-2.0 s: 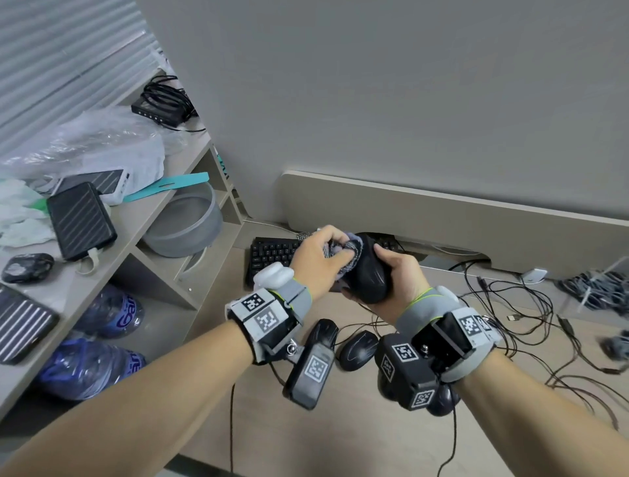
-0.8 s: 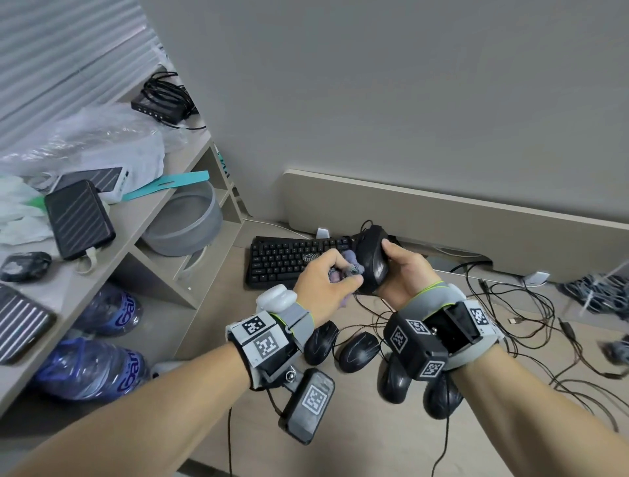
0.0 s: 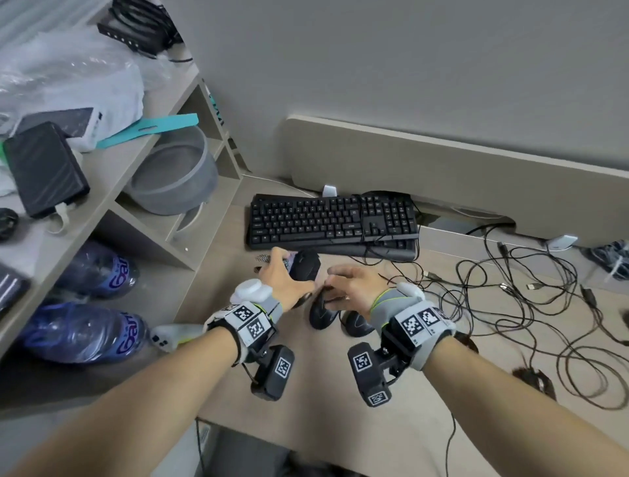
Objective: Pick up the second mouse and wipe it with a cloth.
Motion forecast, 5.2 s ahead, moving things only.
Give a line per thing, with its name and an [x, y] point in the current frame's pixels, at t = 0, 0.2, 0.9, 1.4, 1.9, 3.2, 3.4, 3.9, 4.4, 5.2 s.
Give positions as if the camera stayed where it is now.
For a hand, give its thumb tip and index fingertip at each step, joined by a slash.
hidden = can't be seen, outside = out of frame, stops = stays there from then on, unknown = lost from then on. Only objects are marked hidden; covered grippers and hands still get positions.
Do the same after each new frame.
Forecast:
black wired mouse: [305, 267] [282, 283] [284, 288] [284, 292] [284, 292] hidden hidden hidden hidden hidden
black wired mouse: [322, 310] [322, 310] [322, 310] [325, 307] [327, 305] [332, 262] [321, 268] [314, 251] stops
purple-grey cloth: [277, 261] [255, 279] [289, 295] [355, 299] [337, 287] [347, 232] [327, 250] [334, 248] [335, 242] [333, 250]
left hand: [314, 284]/[290, 262] [290, 298]/[268, 283] [280, 294]/[284, 292] [345, 297]/[352, 294] [337, 325]/[310, 304] [321, 245]/[332, 249] [313, 240]/[327, 250] [300, 233]/[312, 245] [314, 226]/[322, 242] [308, 233]/[317, 249]
right hand: [329, 280]/[325, 273] [333, 299]/[330, 296] [310, 298]/[314, 286] [360, 302]/[350, 292] [340, 299]/[343, 275] [347, 243]/[350, 236] [330, 269]/[328, 259] [347, 257]/[339, 247] [344, 256]/[344, 245] [345, 262]/[336, 257]

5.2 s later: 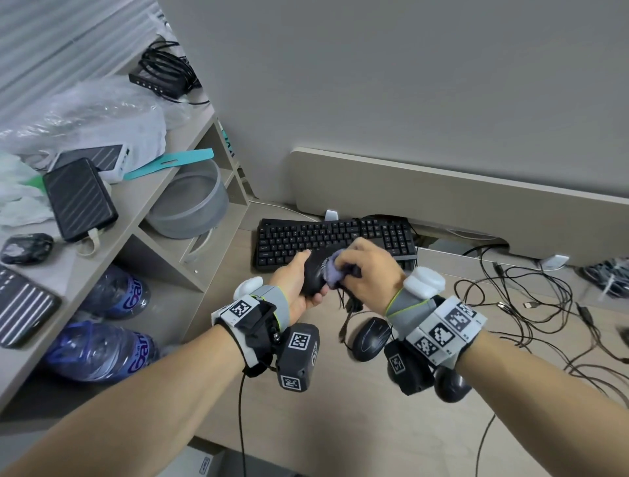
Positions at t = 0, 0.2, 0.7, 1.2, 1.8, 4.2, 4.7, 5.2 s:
black wired mouse: [316, 270] [317, 269] [329, 275] [329, 273] [332, 272] [321, 272] [322, 264] [316, 267]
purple-grey cloth: [335, 268] [330, 274] [337, 243] [336, 245] [337, 240] [329, 255] [346, 249] [320, 253]
left hand: [312, 252]/[320, 267] [312, 250]/[319, 264] [326, 246]/[333, 257] [320, 243]/[330, 256] [323, 247]/[332, 261] [332, 288]/[333, 273] [331, 283]/[327, 257] [331, 277]/[331, 266]
right hand: [347, 279]/[338, 274] [345, 285]/[333, 281] [351, 261]/[335, 243] [350, 257]/[335, 253] [355, 251]/[335, 246] [342, 262]/[329, 262] [358, 256]/[344, 251] [335, 264]/[325, 259]

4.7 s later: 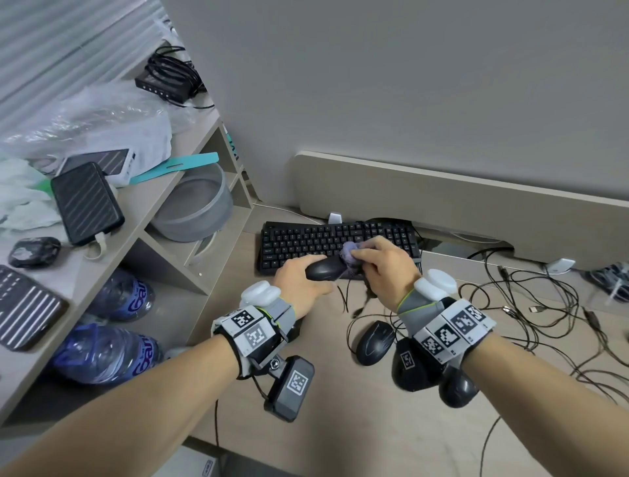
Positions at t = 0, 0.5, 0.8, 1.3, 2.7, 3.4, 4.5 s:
black wired mouse: [326, 269] [321, 271] [327, 262] [331, 263] [327, 260] [341, 262] [339, 265]
purple-grey cloth: [351, 254] [325, 257] [369, 248] [359, 236] [338, 246] [354, 238] [359, 242]
left hand: [336, 287]/[331, 262] [335, 281]/[336, 270] [336, 281]/[331, 266] [338, 277]/[334, 261] [333, 243]/[342, 246] [345, 257]/[348, 257] [346, 292]/[330, 272]
right hand: [362, 260]/[349, 256] [340, 269]/[330, 264] [381, 259]/[368, 244] [370, 249]/[357, 231] [348, 261]/[343, 254] [374, 256]/[358, 247] [362, 247]/[359, 238]

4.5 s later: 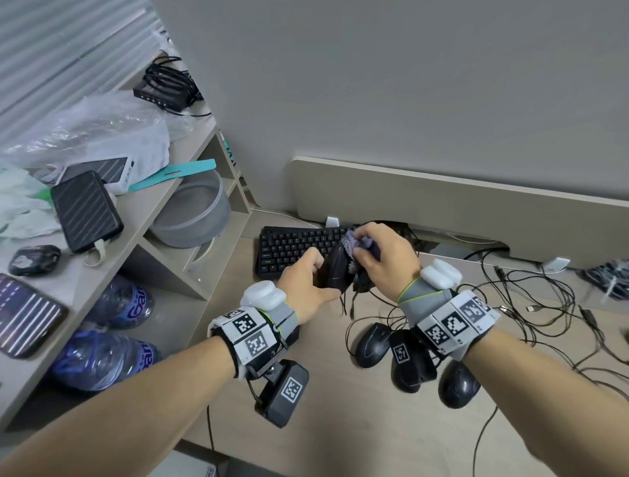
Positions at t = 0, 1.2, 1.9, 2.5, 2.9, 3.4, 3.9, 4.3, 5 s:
black wired mouse: [335, 268] [337, 262] [324, 252] [324, 239] [322, 239] [325, 247] [325, 261] [329, 253] [326, 263]
purple-grey cloth: [355, 245] [358, 253] [336, 277] [325, 260] [336, 271] [342, 243] [337, 235] [355, 232] [340, 233]
left hand: [342, 294]/[327, 275] [336, 233]/[347, 250] [314, 224]/[329, 248] [313, 211]/[330, 237] [310, 210]/[326, 233] [316, 216]/[334, 236] [327, 221]/[340, 237] [322, 220]/[337, 241] [325, 228]/[339, 245]
right hand: [357, 250]/[354, 241] [355, 256]/[360, 253] [334, 279]/[334, 274] [329, 272]/[329, 272] [335, 276]/[335, 276] [345, 255]/[343, 251] [339, 238]/[339, 232] [352, 237]/[352, 231] [341, 238]/[340, 232]

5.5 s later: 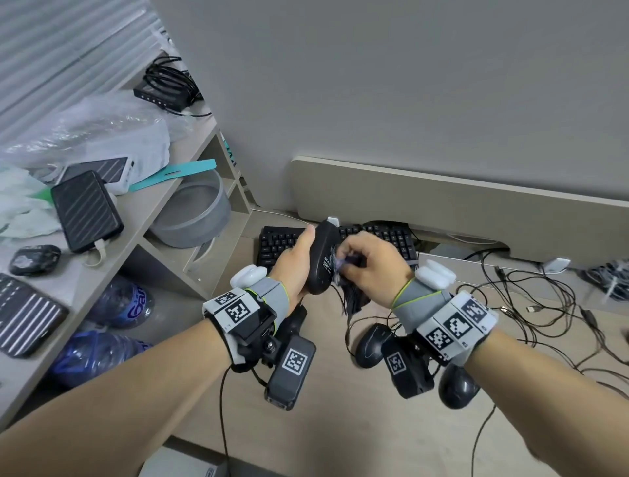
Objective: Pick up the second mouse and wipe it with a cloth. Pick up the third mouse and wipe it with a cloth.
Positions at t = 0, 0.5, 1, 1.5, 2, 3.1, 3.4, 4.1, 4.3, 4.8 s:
black wired mouse: [321, 257] [322, 250] [323, 238] [325, 241] [339, 287] [327, 343] stops
black wired mouse: [371, 345] [371, 345] [371, 345] [371, 345] [371, 345] [371, 345] [375, 343] [373, 304] [370, 291] [380, 288]
purple-grey cloth: [343, 264] [342, 272] [341, 264] [335, 261] [371, 270] [427, 312] [430, 311] [380, 281] [382, 276] [387, 257]
left hand: [315, 226]/[329, 253] [311, 221]/[325, 242] [305, 205]/[319, 227] [314, 216]/[323, 242] [337, 261]/[337, 282] [380, 360]/[351, 337] [379, 366]/[359, 338] [380, 318]/[368, 293] [380, 307]/[366, 281] [378, 307]/[373, 276]
right hand: [342, 268]/[339, 264] [339, 278]/[340, 274] [337, 257]/[342, 255] [324, 274]/[340, 260] [370, 278]/[376, 269] [435, 323]/[434, 310] [435, 322]/[437, 310] [398, 289]/[376, 278] [400, 285]/[380, 280] [402, 272]/[387, 256]

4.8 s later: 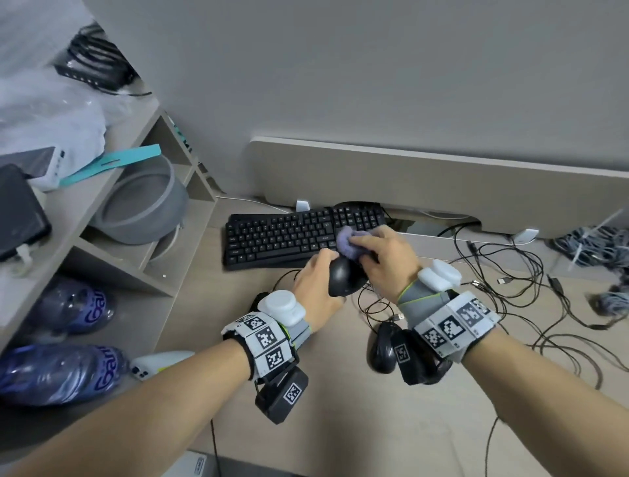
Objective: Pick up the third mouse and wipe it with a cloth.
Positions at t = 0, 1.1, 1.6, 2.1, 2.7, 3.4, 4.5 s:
black wired mouse: [346, 274] [330, 257] [339, 254] [343, 257] [347, 260] [338, 259] [340, 258]
purple-grey cloth: [350, 242] [351, 253] [370, 244] [369, 245] [372, 238] [356, 244] [371, 239]
left hand: [343, 295]/[337, 263] [343, 283]/[325, 256] [347, 284]/[329, 251] [350, 286]/[334, 249] [345, 289]/[343, 250] [355, 283]/[342, 241] [349, 278]/[344, 253]
right hand: [366, 256]/[351, 241] [358, 270]/[348, 257] [374, 261]/[366, 249] [375, 260]/[367, 244] [383, 251]/[372, 244] [368, 261]/[352, 243] [380, 253]/[359, 240]

